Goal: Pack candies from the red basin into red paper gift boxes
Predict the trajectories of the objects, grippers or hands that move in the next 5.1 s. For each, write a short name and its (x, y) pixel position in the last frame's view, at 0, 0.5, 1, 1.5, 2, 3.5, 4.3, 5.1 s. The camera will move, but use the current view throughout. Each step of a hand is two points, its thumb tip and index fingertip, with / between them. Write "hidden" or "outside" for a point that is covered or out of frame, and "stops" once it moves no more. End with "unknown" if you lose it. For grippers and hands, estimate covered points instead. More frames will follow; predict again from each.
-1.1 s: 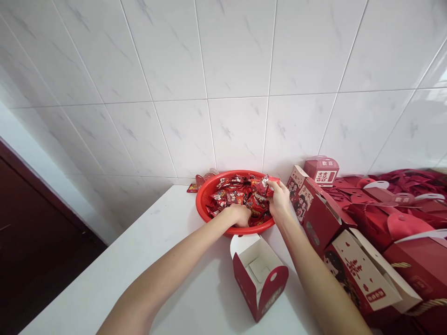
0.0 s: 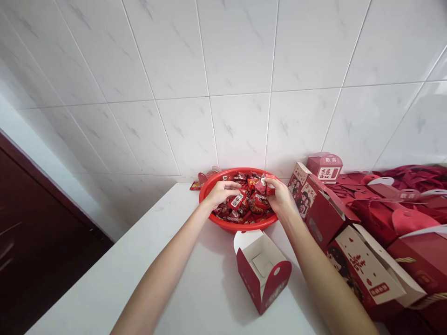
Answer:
small red paper gift box: (263, 272) (263, 272) (263, 272) (263, 272) (265, 275) (244, 270) (241, 269) (249, 276)
handful of red wrapped candies: (264, 187) (263, 188) (260, 191) (263, 234) (257, 253) (240, 275) hidden hidden
left hand: (244, 195)/(241, 188) (239, 194)/(242, 189) (238, 196)/(241, 192) (245, 198)/(248, 197) (236, 263)/(240, 266) unknown
right hand: (264, 180)/(267, 180) (262, 180)/(263, 178) (258, 183)/(260, 182) (256, 223)/(251, 225) (264, 243)/(257, 250) (257, 271)/(253, 252) (252, 284)/(260, 284) (266, 305)/(270, 288)

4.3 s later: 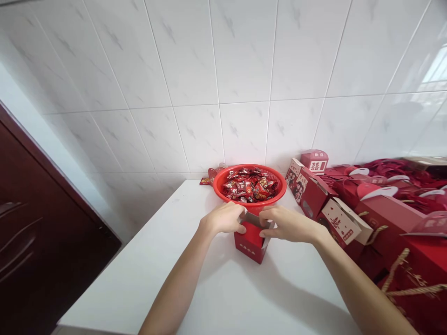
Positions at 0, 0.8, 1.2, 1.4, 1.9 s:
small red paper gift box: (251, 237) (259, 245) stops
left hand: (243, 232)/(241, 223) (256, 239)/(256, 234) (261, 250)/(257, 235) (263, 251)/(261, 238) (263, 248)/(259, 235)
right hand: (263, 233)/(269, 231) (274, 239)/(275, 233) (271, 240)/(270, 236) (272, 241)/(270, 236) (270, 236)/(267, 233)

